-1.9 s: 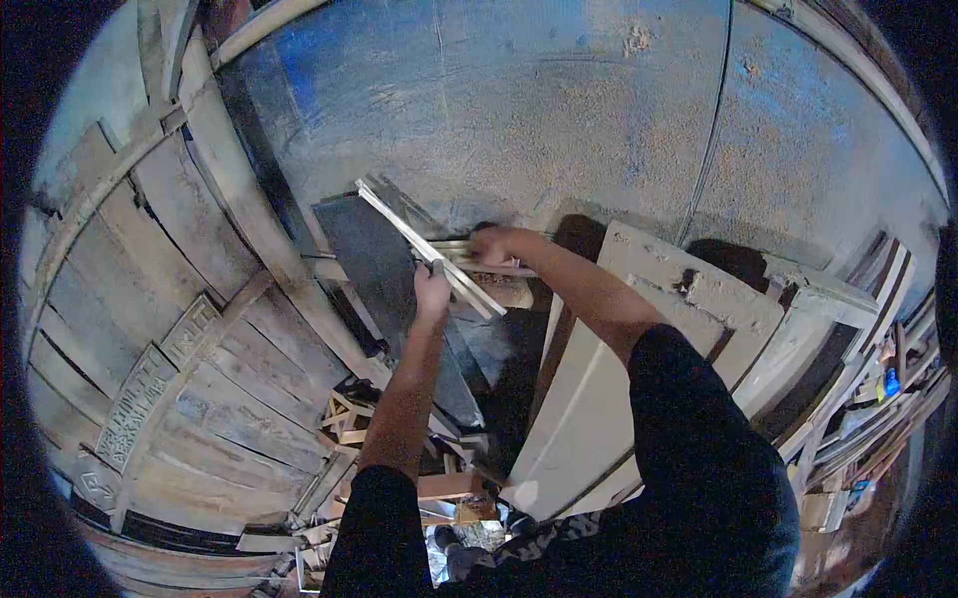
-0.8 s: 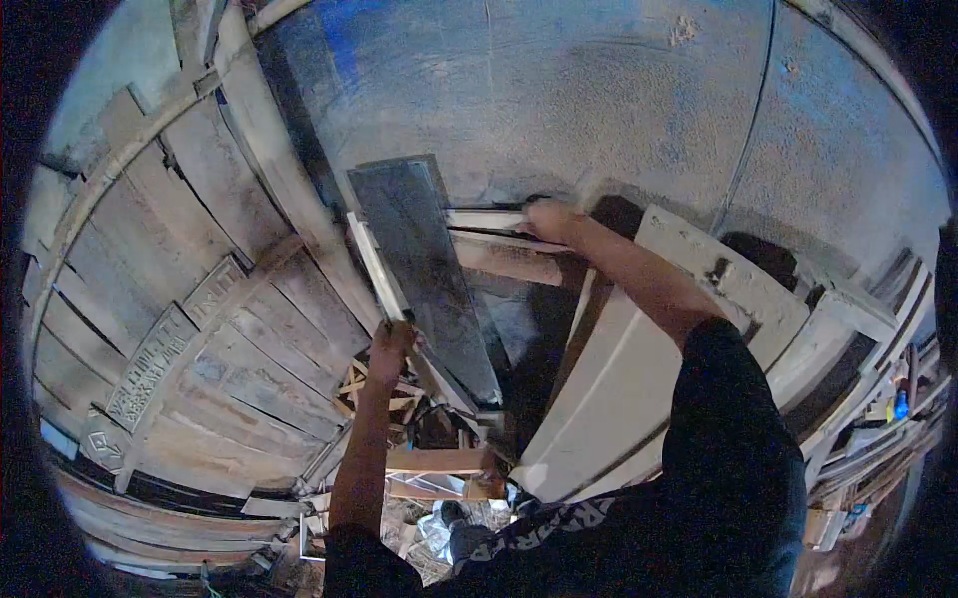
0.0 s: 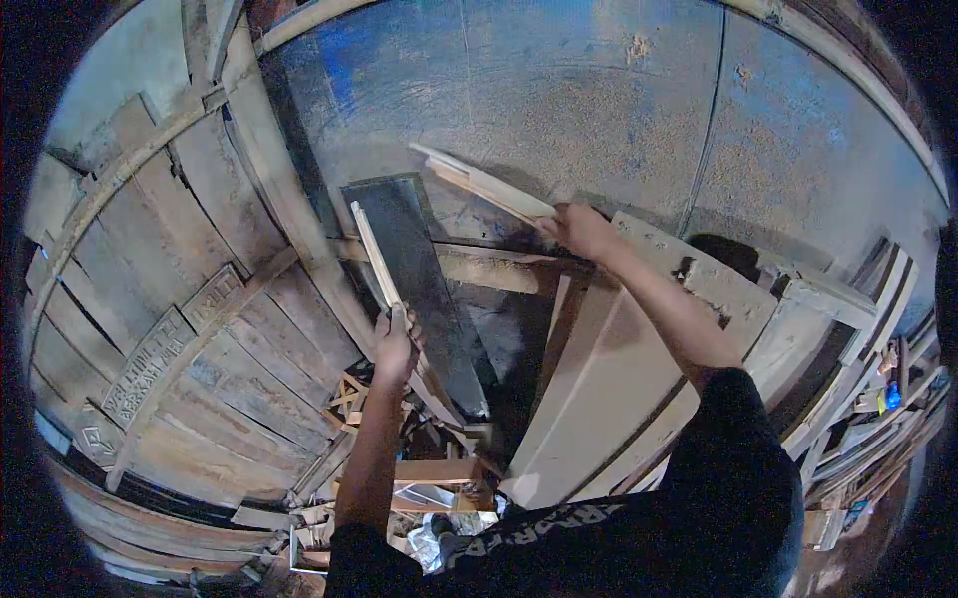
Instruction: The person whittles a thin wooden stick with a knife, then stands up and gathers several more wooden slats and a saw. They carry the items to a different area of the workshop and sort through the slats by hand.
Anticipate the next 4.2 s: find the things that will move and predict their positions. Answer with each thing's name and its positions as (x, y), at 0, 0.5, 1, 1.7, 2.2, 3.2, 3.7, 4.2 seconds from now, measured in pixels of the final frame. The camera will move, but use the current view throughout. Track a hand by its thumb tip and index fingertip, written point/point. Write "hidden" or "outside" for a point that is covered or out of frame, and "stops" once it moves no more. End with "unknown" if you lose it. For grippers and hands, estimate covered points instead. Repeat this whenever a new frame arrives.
bundle of pale wooden slats: (386, 284) (434, 270) (402, 306) (399, 311) (427, 305) (546, 354) (515, 458) (512, 520)
small bunch of wooden slats: (501, 194) (468, 245) (406, 275) hidden hidden hidden hidden hidden
left hand: (400, 306)/(408, 307) (445, 283)/(450, 278) (423, 320)/(419, 304) (433, 328)/(423, 324) (465, 321)/(453, 314) (549, 392)/(555, 385) (496, 479)/(511, 460) (498, 530)/(508, 521)
right hand: (538, 222)/(560, 224) (510, 302)/(511, 299) (462, 341)/(471, 327) (465, 380)/(463, 339) (496, 388)/(503, 363) (586, 462)/(589, 453) (564, 589)/(570, 583) outside

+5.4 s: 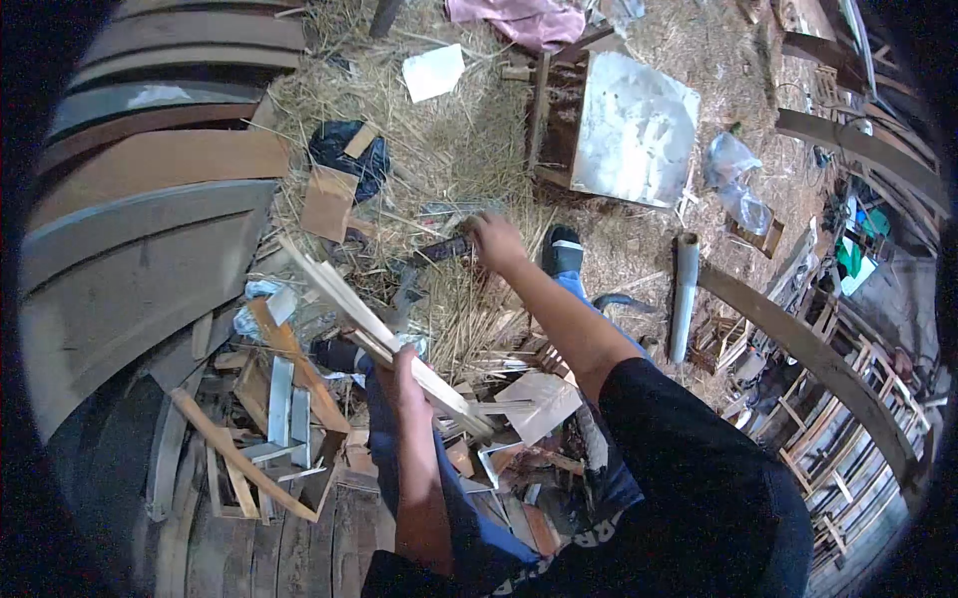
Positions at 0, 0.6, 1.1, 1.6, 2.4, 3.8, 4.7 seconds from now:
bundle of pale wooden slats: (382, 341) (371, 326) (351, 324) (330, 346) (294, 381) (319, 388) (321, 404)
red-handled try square: (457, 209) (445, 219) (460, 154) (358, 321) (299, 363) (333, 369) (333, 385)
hand saw: (352, 239) (352, 239) (352, 239) (352, 239) (361, 236) (502, 217) (511, 291)
left hand: (407, 349)/(396, 344) (389, 326)/(382, 327) (373, 335)/(355, 325) (339, 345)/(339, 336) (314, 383)/(310, 371) (344, 388)/(330, 377) (346, 406)/(326, 394)
right hand: (475, 238)/(473, 220) (473, 228)/(463, 212) (494, 181)/(499, 184) (384, 303)/(397, 294) (346, 251)/(349, 229) (505, 249)/(511, 226) (514, 299)/(525, 317)

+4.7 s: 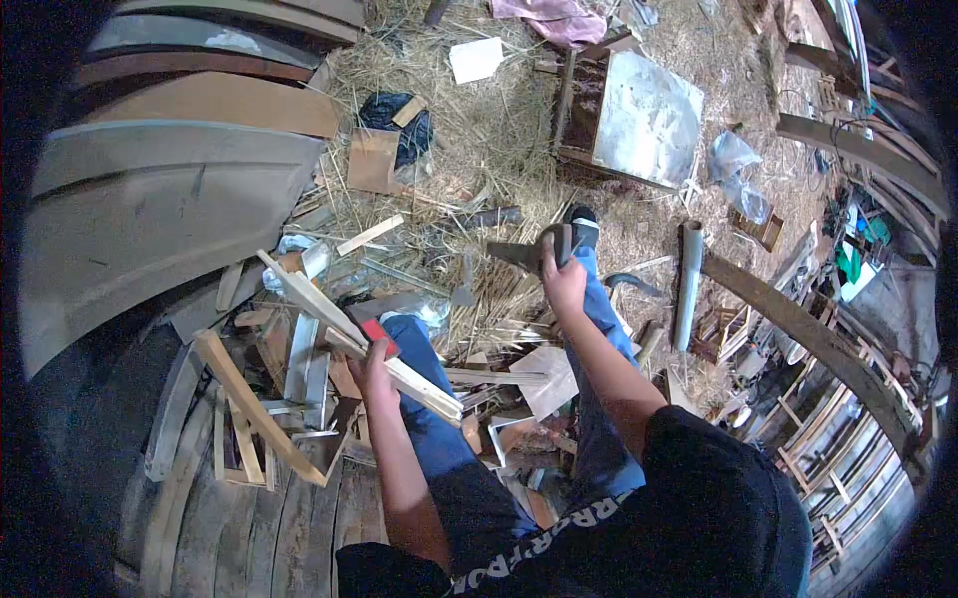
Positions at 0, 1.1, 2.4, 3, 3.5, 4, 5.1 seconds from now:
bundle of pale wooden slats: (356, 341) (413, 286) (533, 316) (887, 376) (939, 315) (934, 272) hidden
red-handled try square: (371, 321) (436, 263) (572, 296) (872, 367) (925, 313) (925, 288) (939, 269)
hand saw: (536, 253) (539, 246) (760, 312) (797, 372) (836, 375) (865, 337) (906, 316)
left hand: (383, 341)/(360, 333) (445, 289)/(415, 273) (566, 353)/(543, 316) (860, 399)/(868, 370) (923, 341)/(924, 314) (925, 303)/(930, 276) unknown
right hand: (547, 243)/(554, 263) (555, 263)/(561, 246) (789, 361)/(784, 353) (829, 421)/(823, 411) (858, 414)/(855, 409) (886, 379)/(882, 373) (921, 342)/(918, 340)

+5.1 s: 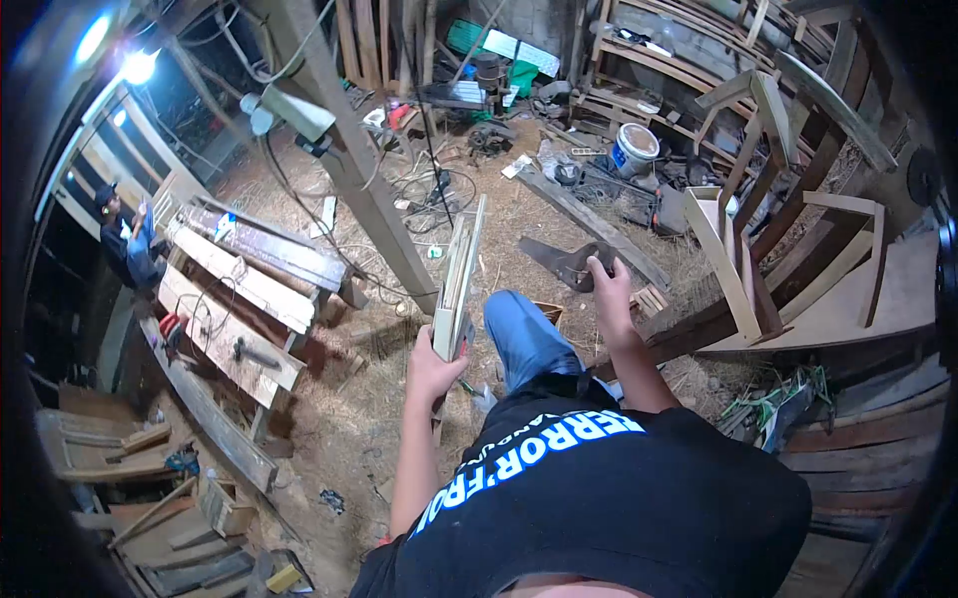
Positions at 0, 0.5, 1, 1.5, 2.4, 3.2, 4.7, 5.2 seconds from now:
bundle of pale wooden slats: (454, 306) (497, 209) (477, 134) (393, 132) (379, 109) (369, 109) (371, 105) (412, 96)
red-handled try square: (465, 329) (508, 227) (487, 140) (406, 130) (386, 106) (375, 105) (379, 103) (420, 94)
hand saw: (567, 263) (579, 220) (578, 153) (508, 102) (465, 74) (462, 70) (447, 70) (480, 71)
left hand: (464, 357)/(440, 331) (504, 240)/(490, 224) (485, 145)/(478, 143) (406, 134)/(397, 132) (388, 107)/(384, 110) (376, 106)/(375, 108) (381, 104)/(378, 107) (422, 95)/(419, 98)
right hand: (592, 259)/(592, 256) (607, 220)/(607, 220) (586, 158)/(588, 159) (526, 98)/(529, 102) (473, 71)/(475, 73) (468, 66)/(471, 69) (455, 64)/(458, 68) (489, 64)/(489, 70)

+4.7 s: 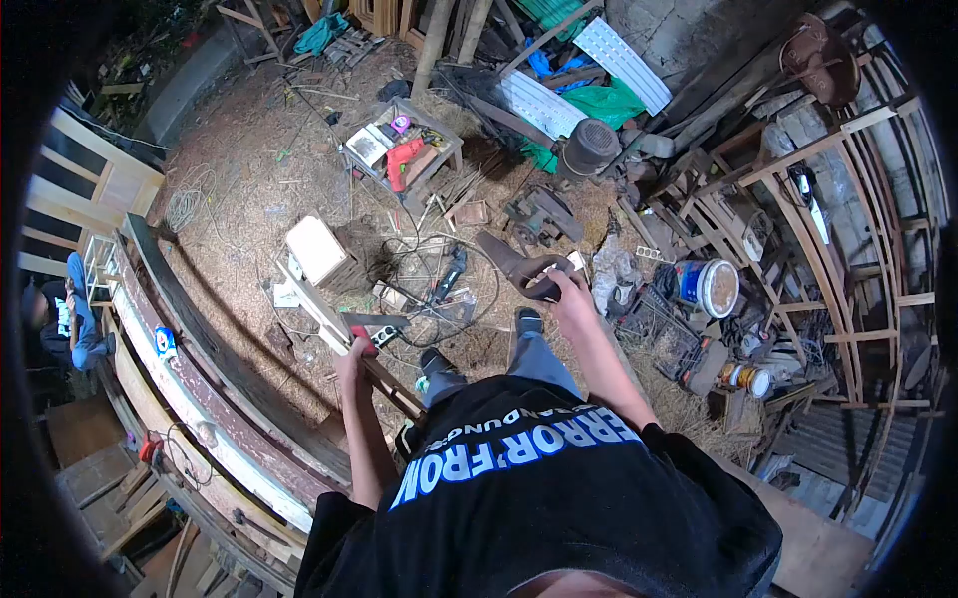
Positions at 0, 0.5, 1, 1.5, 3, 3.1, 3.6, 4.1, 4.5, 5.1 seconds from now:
bundle of pale wooden slats: (343, 336) (433, 339) (451, 352) (450, 374) (384, 412) (357, 410) (278, 395) (237, 324) (231, 165) (254, 74)
red-handled try square: (359, 324) (451, 319) (471, 339) (469, 361) (393, 388) (368, 389) (288, 374) (249, 304) (248, 156) (269, 70)
hand saw: (524, 269) (573, 262) (598, 292) (610, 296) (554, 259) (538, 250) (491, 201) (430, 153) (383, 90) (380, 85)
left hand: (363, 340)/(357, 335) (455, 339)/(446, 337) (478, 356)/(465, 349) (472, 377)/(461, 365) (402, 405)/(389, 404) (376, 408)/(365, 408) (292, 391)/(284, 391) (248, 322)/(247, 326) (238, 164)/(237, 167) (262, 75)/(261, 75)
right hand: (549, 271)/(551, 267) (614, 251)/(606, 252) (634, 292)/(630, 293) (656, 300)/(648, 299) (586, 256)/(581, 253) (561, 245)/(557, 242) (509, 191)/(507, 190) (429, 135)/(433, 136) (373, 62)/(383, 66) (372, 61)/(378, 63)

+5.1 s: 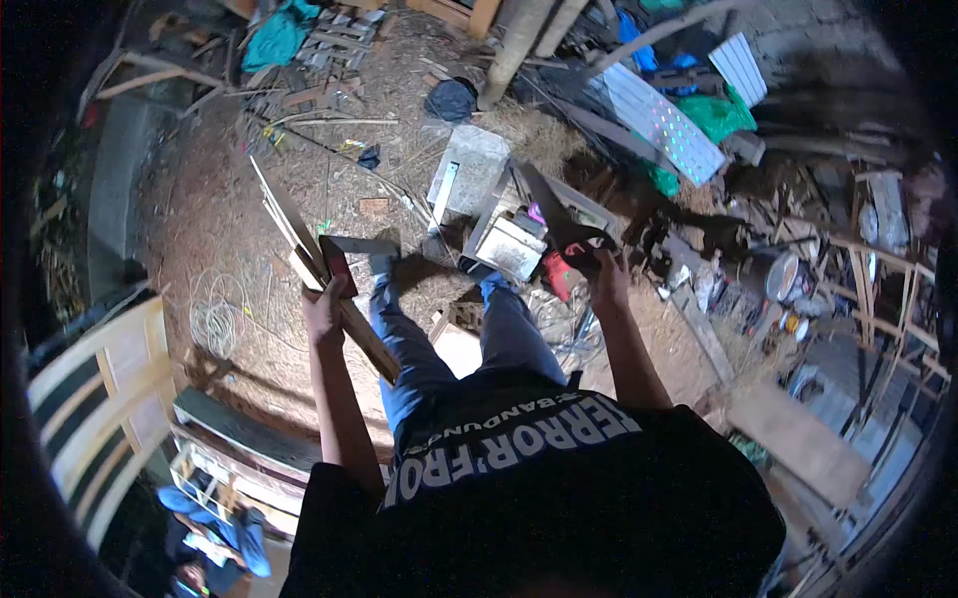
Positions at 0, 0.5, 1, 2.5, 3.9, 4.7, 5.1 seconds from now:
bundle of pale wooden slats: (317, 277) (293, 206) (353, 206) (384, 202) stops
red-handled try square: (340, 251) (319, 193) (365, 200) (396, 190) (382, 218) hidden hidden
hand saw: (563, 224) (518, 229) (441, 184) (432, 174) stops
left hand: (340, 277)/(330, 267) (312, 207)/(310, 199) (361, 213)/(360, 207) (392, 197)/(378, 191) (378, 198)/(377, 195) (380, 215)/(375, 208) (367, 206)/(366, 201)
right hand: (599, 248)/(598, 237) (537, 269)/(544, 250) (452, 197)/(459, 188) (431, 223)/(434, 222) (411, 222)/(415, 215) (408, 216)/(412, 212) (420, 213)/(418, 213)

